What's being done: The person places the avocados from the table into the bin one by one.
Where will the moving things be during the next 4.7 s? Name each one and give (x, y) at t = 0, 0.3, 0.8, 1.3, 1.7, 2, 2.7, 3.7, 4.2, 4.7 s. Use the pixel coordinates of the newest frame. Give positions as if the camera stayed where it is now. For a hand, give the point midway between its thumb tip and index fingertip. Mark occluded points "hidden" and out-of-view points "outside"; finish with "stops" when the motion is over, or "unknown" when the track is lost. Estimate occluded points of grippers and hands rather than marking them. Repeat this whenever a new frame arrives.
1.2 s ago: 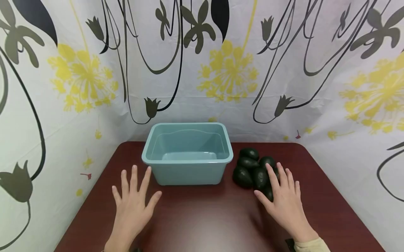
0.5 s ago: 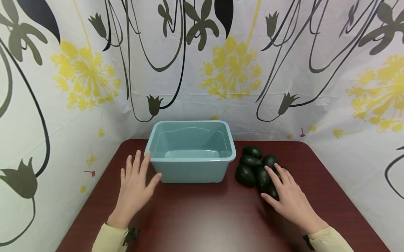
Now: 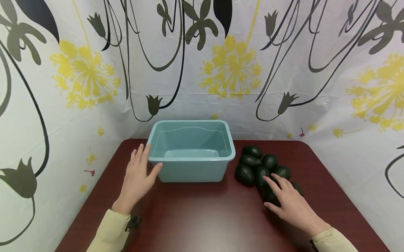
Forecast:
dark green avocado: (271, 196) (271, 196) (271, 196) (271, 196) (270, 193) (269, 187) (265, 174) (245, 140) (231, 131) (222, 131)
right hand: (268, 190) (268, 194) (275, 196) (273, 195) (272, 192) (270, 186) (264, 172) (245, 140) (230, 131) (221, 131)

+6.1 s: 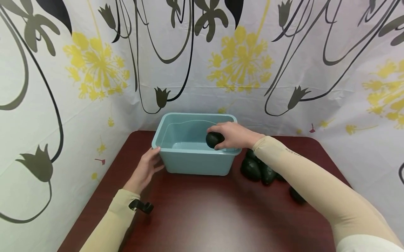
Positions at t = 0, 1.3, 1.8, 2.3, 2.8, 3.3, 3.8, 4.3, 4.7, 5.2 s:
dark green avocado: (215, 139) (191, 144) stops
right hand: (214, 141) (221, 135) (230, 138) (240, 142) (251, 153) (259, 158) (265, 164) (269, 173) stops

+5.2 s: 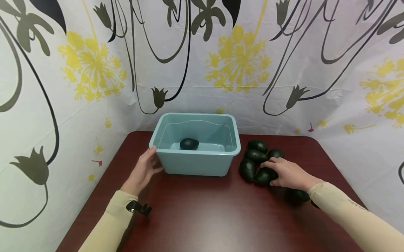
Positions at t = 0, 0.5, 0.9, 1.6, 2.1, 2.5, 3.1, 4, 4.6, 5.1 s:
dark green avocado: (266, 176) (264, 178) (265, 178) (268, 171) (268, 167) (268, 165) (263, 159) (259, 151) (256, 142) (251, 135)
right hand: (269, 176) (268, 179) (269, 178) (272, 172) (271, 167) (270, 166) (268, 161) (263, 152) (260, 143) (255, 136)

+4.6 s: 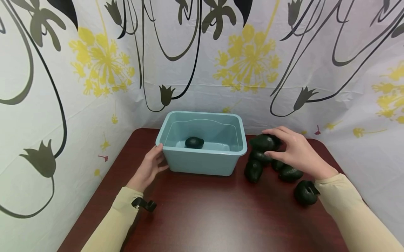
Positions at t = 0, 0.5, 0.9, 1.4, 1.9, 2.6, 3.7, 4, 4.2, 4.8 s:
dark green avocado: (264, 143) (260, 136) (256, 130) (245, 126) (235, 123) (222, 125) (191, 142) (183, 146) stops
right hand: (268, 144) (264, 137) (258, 132) (248, 127) (237, 124) (223, 126) (221, 129) (223, 129) (224, 129) (231, 131)

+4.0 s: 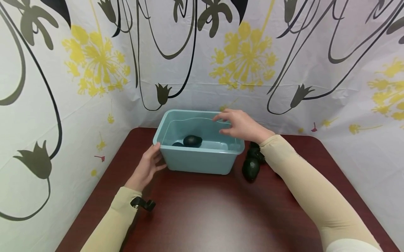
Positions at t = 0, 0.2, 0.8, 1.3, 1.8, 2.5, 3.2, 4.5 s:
right hand: (220, 128) (221, 128) (228, 129) (235, 131) (241, 133) (252, 137) (253, 149) (249, 166)

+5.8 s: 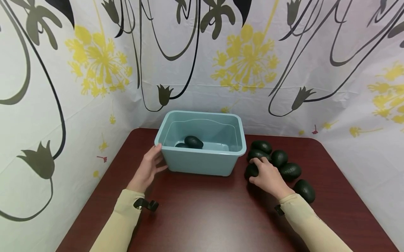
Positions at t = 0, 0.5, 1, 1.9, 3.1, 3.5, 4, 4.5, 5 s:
dark green avocado: (252, 172) (254, 172) (257, 166) (262, 159) (266, 149) (264, 145) (258, 139) (249, 131) (239, 127)
right hand: (254, 170) (255, 169) (258, 164) (262, 156) (266, 146) (264, 143) (257, 135) (248, 128) (236, 126)

